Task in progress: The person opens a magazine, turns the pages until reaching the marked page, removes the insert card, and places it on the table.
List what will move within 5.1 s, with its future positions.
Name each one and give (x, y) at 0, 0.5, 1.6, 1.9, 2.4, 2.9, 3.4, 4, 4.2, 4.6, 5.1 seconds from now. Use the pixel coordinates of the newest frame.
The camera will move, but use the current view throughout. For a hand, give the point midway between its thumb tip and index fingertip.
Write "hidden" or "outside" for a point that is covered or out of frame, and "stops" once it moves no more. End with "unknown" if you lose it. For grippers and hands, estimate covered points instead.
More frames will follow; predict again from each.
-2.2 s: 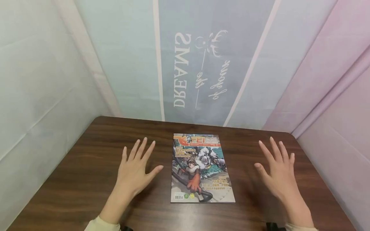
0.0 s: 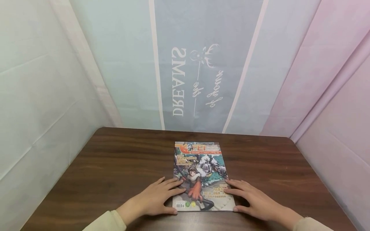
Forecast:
illustrated magazine: (201, 175) (202, 174) (202, 173) (201, 173) (201, 174) (199, 174) (187, 172) (180, 172) (176, 173) stops
left hand: (185, 203) (188, 202) (219, 199) (222, 194) (209, 179) (182, 173) (149, 171) (128, 182) (123, 189) (121, 197) (122, 200)
right hand: (231, 202) (232, 200) (230, 192) (228, 187) (231, 174) (232, 184) (231, 195) (232, 201) stops

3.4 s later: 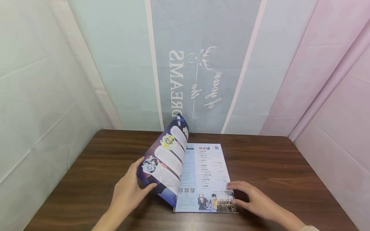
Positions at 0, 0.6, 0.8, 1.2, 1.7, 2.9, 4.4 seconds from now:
illustrated magazine: (188, 175) (181, 174) (178, 175) (176, 175) stops
left hand: (151, 173) (131, 184) (126, 190) (124, 197) (125, 201) (127, 202) (190, 179)
right hand: (232, 197) (233, 203) (232, 203) (232, 203) (233, 203) (228, 192) (204, 169)

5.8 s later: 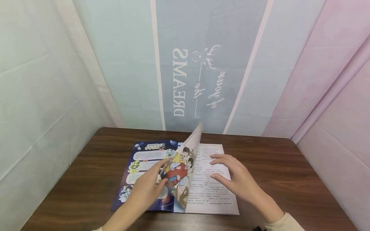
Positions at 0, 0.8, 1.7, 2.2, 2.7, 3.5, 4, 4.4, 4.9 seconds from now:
left hand: (171, 171) (145, 182) (129, 196) (127, 199) (126, 199) (141, 190) (162, 184) (181, 183) (194, 181)
right hand: (215, 172) (226, 186) (235, 199) (234, 204) (234, 202) (233, 191) (227, 181) (217, 173) (203, 172)

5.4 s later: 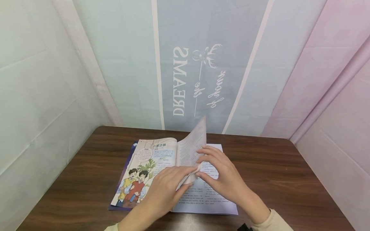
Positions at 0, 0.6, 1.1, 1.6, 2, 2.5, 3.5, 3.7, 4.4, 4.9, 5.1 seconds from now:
left hand: (198, 178) (185, 174) (162, 175) (150, 179) (140, 184) (132, 190) (128, 191) (130, 189) (143, 186) (158, 185) (165, 184)
right hand: (199, 171) (203, 170) (211, 176) (216, 184) (222, 187) (227, 193) (231, 201) (230, 200) (229, 195) (228, 189) (227, 187)

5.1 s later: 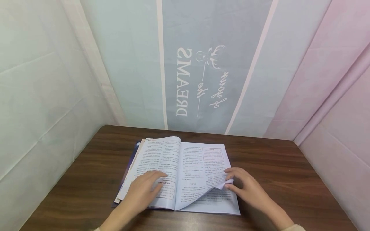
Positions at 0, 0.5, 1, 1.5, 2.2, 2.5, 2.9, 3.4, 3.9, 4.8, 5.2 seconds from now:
left hand: (167, 183) (186, 182) (201, 188) (200, 183) (184, 177) (169, 174) (153, 175) (141, 177) (134, 185) (133, 191) (133, 191)
right hand: (229, 186) (223, 181) (212, 177) (205, 175) (208, 176) (213, 182) (221, 187) (229, 192) (233, 202) (235, 206) (233, 203)

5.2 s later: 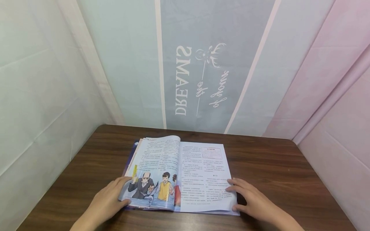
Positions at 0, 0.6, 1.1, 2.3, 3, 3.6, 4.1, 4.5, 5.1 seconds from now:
left hand: (132, 192) (140, 186) (156, 183) (197, 182) (188, 175) (159, 171) (143, 174) (131, 177) (128, 191)
right hand: (232, 203) (230, 197) (226, 188) (206, 174) (205, 170) (216, 181) (225, 191) (231, 196) (234, 202)

